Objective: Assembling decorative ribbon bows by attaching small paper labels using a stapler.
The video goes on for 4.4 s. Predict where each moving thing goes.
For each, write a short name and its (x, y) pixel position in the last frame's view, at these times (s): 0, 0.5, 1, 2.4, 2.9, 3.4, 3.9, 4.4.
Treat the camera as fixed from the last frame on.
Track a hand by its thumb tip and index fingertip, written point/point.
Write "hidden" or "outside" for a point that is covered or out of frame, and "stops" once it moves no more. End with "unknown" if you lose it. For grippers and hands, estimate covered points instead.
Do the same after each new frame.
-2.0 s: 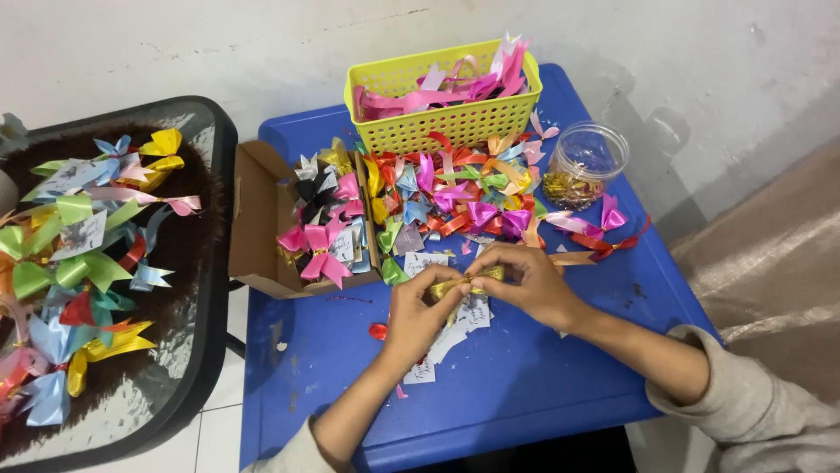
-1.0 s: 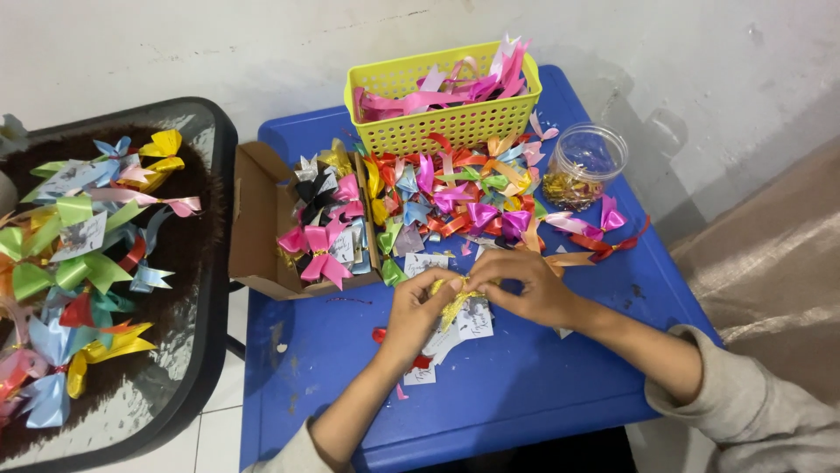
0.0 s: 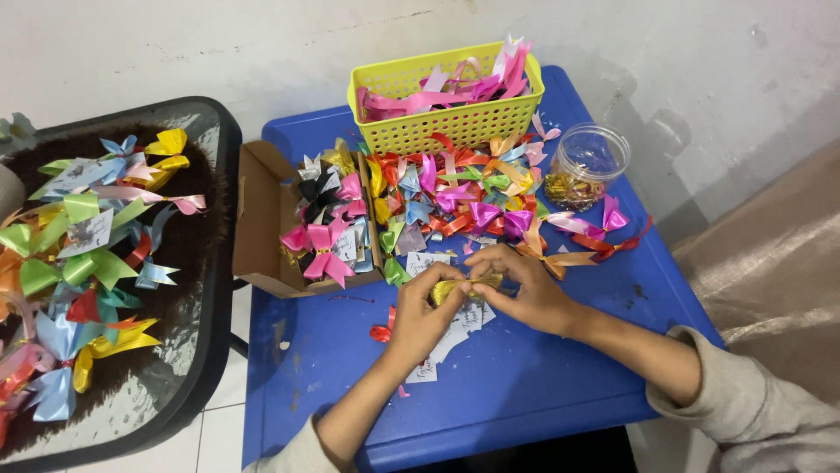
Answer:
yellow ribbon bow: (466, 286) (462, 281) (460, 274) hidden hidden (350, 156) (348, 167) (348, 167)
left hand: (469, 290)/(466, 288) (462, 284)/(460, 282) (455, 279)/(455, 270) (370, 190)/(384, 194) (348, 167)/(351, 160) (367, 188)/(365, 170) (391, 195)/(365, 182) (391, 187)/(365, 175)
right hand: (478, 288)/(469, 263) (477, 289)/(468, 248) (479, 282)/(478, 236) (482, 275)/(471, 247) (481, 279)/(468, 261) (478, 280)/(468, 280) stops

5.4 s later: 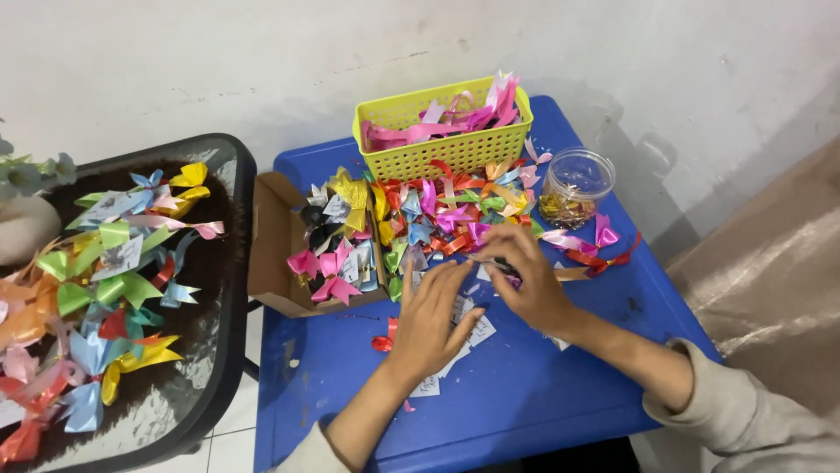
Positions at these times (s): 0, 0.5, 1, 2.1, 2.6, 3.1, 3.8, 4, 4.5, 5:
pink ribbon strip: hidden hidden hidden (454, 278) (463, 280) (453, 267) (454, 262) (457, 269) (456, 257) (457, 270)
left hand: (484, 308)/(471, 262) (481, 309)/(474, 270) (480, 307)/(475, 273) (447, 284)/(456, 278) (453, 290)/(443, 291) (410, 274)/(413, 279) (432, 283)/(426, 274) (437, 279)/(428, 278) (437, 278)/(431, 281) (442, 282)/(435, 271)
right hand: (488, 264)/(477, 257) (436, 156)/(443, 139) (429, 144)/(438, 131) (464, 277)/(455, 275) (466, 273)/(464, 271) (469, 287)/(468, 266) (488, 313)/(475, 299) (477, 289)/(474, 280) (475, 263)/(473, 252) (472, 272)/(465, 252)

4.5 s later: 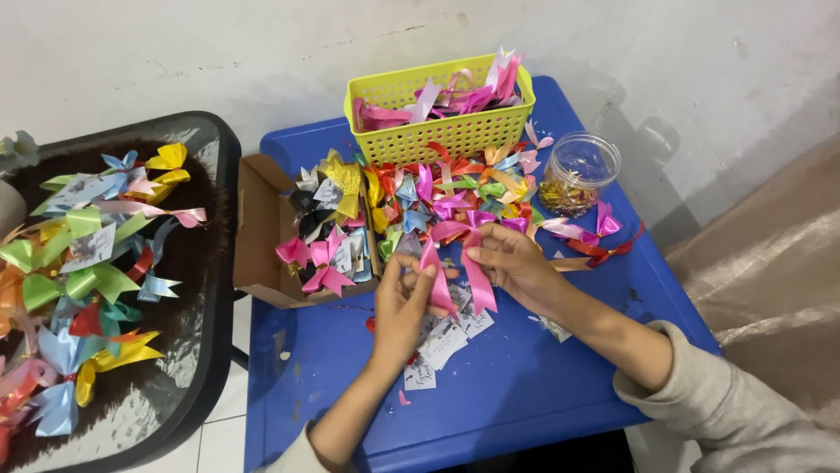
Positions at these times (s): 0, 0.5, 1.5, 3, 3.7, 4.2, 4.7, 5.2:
pink ribbon strip: (451, 247) (452, 260) (443, 286) (427, 261) (439, 284) (437, 284) (440, 275) (446, 287)
left hand: (431, 269)/(425, 272) (437, 272)/(429, 261) (388, 259)/(399, 273) (373, 248)/(390, 261) (410, 268)/(402, 301) (418, 274)/(405, 302) (426, 270)/(411, 263) (444, 281)/(444, 281)
right hand: (470, 253)/(469, 241) (467, 262)/(461, 242) (458, 296)/(459, 296) (474, 254)/(480, 252) (462, 267)/(455, 280) (468, 267)/(466, 267) (470, 261)/(472, 255) (458, 280)/(454, 244)

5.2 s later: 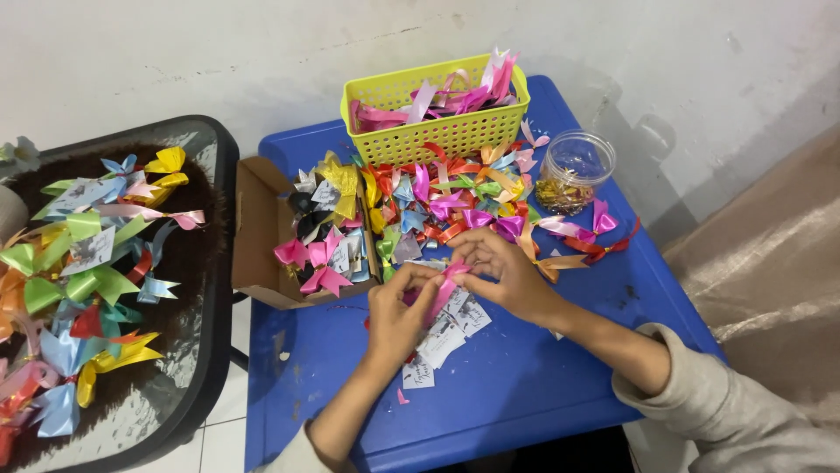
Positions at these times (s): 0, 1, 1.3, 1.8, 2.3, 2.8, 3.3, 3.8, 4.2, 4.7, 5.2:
pink ribbon strip: (445, 285) (448, 285) (450, 281) (455, 282) (461, 282) (468, 289) (459, 287) (463, 291) (464, 295) stops
left hand: (443, 279)/(443, 279) (456, 285)/(458, 295) (454, 285)/(458, 296) (463, 288)/(472, 299) (459, 292)/(454, 330) (464, 304)/(449, 356) (444, 283)/(437, 265) (456, 293)/(443, 280) (454, 290)/(448, 284) (452, 285)/(446, 276) (448, 286)/(443, 267)
right hand: (457, 278)/(453, 243) (462, 270)/(457, 243) (462, 268)/(463, 261) (470, 261)/(475, 258) (478, 251)/(480, 249) (481, 247)/(484, 247) (465, 269)/(472, 259) (465, 275)/(469, 268) (465, 277)/(468, 270) (463, 274)/(465, 254) (460, 279)/(457, 253)

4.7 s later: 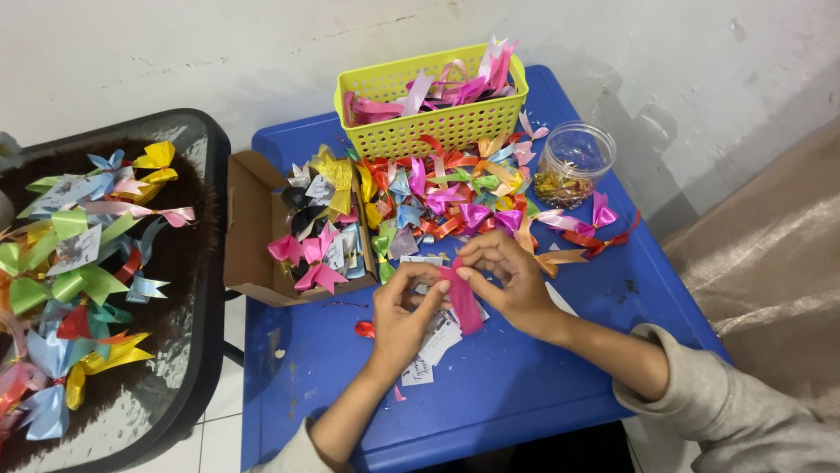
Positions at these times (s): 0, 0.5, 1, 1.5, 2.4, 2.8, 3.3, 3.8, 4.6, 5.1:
right hand: (462, 271)/(464, 251) (458, 276)/(456, 250) (460, 276)/(456, 251) (456, 282)/(454, 250) (456, 280)/(451, 256) (453, 284)/(452, 249) (453, 283)/(452, 240) (452, 287)/(451, 242) (456, 280)/(455, 244) (457, 278)/(457, 243)

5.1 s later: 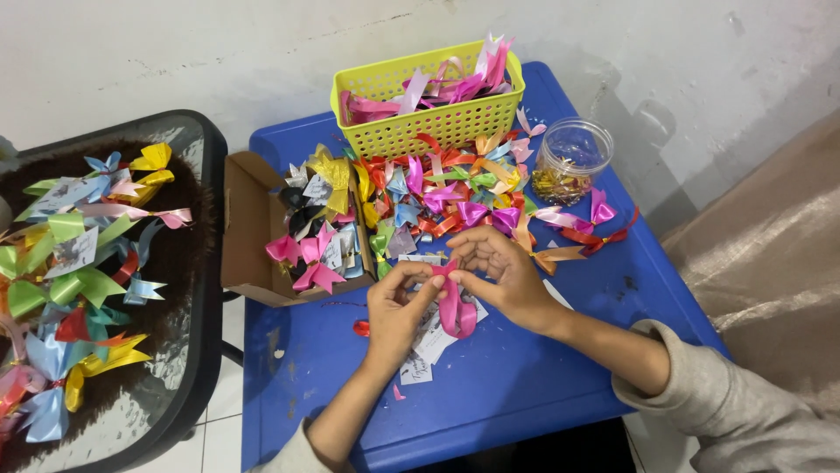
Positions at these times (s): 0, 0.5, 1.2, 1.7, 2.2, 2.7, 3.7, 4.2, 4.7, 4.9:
pink ribbon strip: (453, 302) (452, 303) (445, 316) (436, 339) (450, 324) (451, 327) (452, 315) stops
left hand: (442, 281)/(437, 273) (441, 280)/(439, 275) (438, 279)/(439, 276) (442, 294)/(447, 290) (449, 291)/(447, 286) (451, 295)/(449, 291) (455, 288)/(450, 276) stops
right hand: (453, 278)/(452, 242) (456, 276)/(452, 250) (461, 265)/(450, 253) (454, 285)/(448, 278) (452, 284)/(449, 281) (453, 282)/(452, 278) (456, 273)/(457, 259) (451, 275)/(450, 234) stops

